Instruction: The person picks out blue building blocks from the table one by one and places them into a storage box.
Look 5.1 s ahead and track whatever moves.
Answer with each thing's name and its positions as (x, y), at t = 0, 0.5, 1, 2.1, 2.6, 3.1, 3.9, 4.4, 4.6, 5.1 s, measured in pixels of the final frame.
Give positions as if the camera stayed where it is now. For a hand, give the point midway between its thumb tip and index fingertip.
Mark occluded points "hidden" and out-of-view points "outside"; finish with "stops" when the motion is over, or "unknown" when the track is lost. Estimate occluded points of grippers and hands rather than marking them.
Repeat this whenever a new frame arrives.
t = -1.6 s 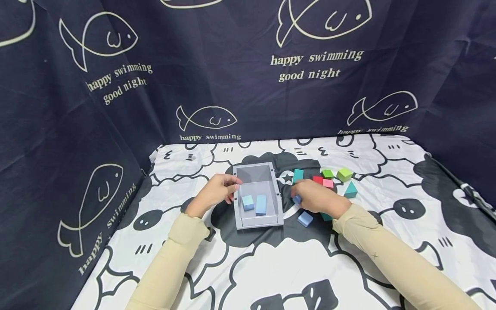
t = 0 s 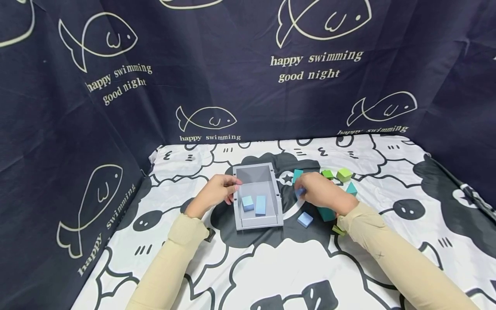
small blue block: (299, 192) (301, 185) (296, 177) (274, 174) (266, 181) (260, 192) (251, 204) (251, 208) stops
right hand: (304, 195) (304, 187) (298, 178) (275, 177) (266, 185) (261, 196) (253, 208) (253, 211) stops

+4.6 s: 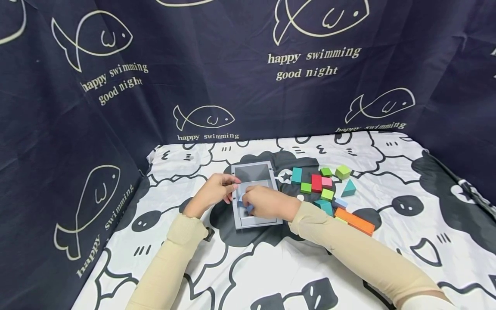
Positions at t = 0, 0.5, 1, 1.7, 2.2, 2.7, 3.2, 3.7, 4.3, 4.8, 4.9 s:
right hand: (253, 210) (254, 211) (255, 211) (253, 210) (252, 202) (263, 187) (283, 178) (297, 183) (302, 198) (299, 209) (299, 210)

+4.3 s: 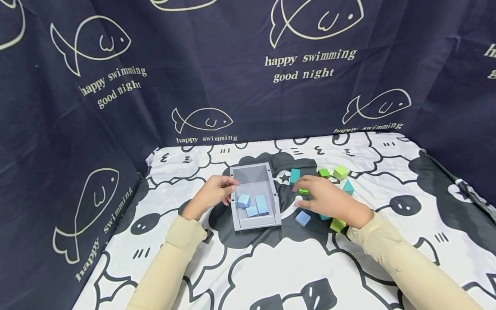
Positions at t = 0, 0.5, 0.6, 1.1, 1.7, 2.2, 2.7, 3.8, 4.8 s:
small blue block: (302, 218) (302, 218) (302, 218) (302, 218) (300, 216) (301, 215) (304, 209) (300, 191) (288, 182)
right hand: (300, 199) (297, 210) (297, 211) (299, 216) (301, 220) (303, 220) (303, 216) (299, 195) (286, 186)

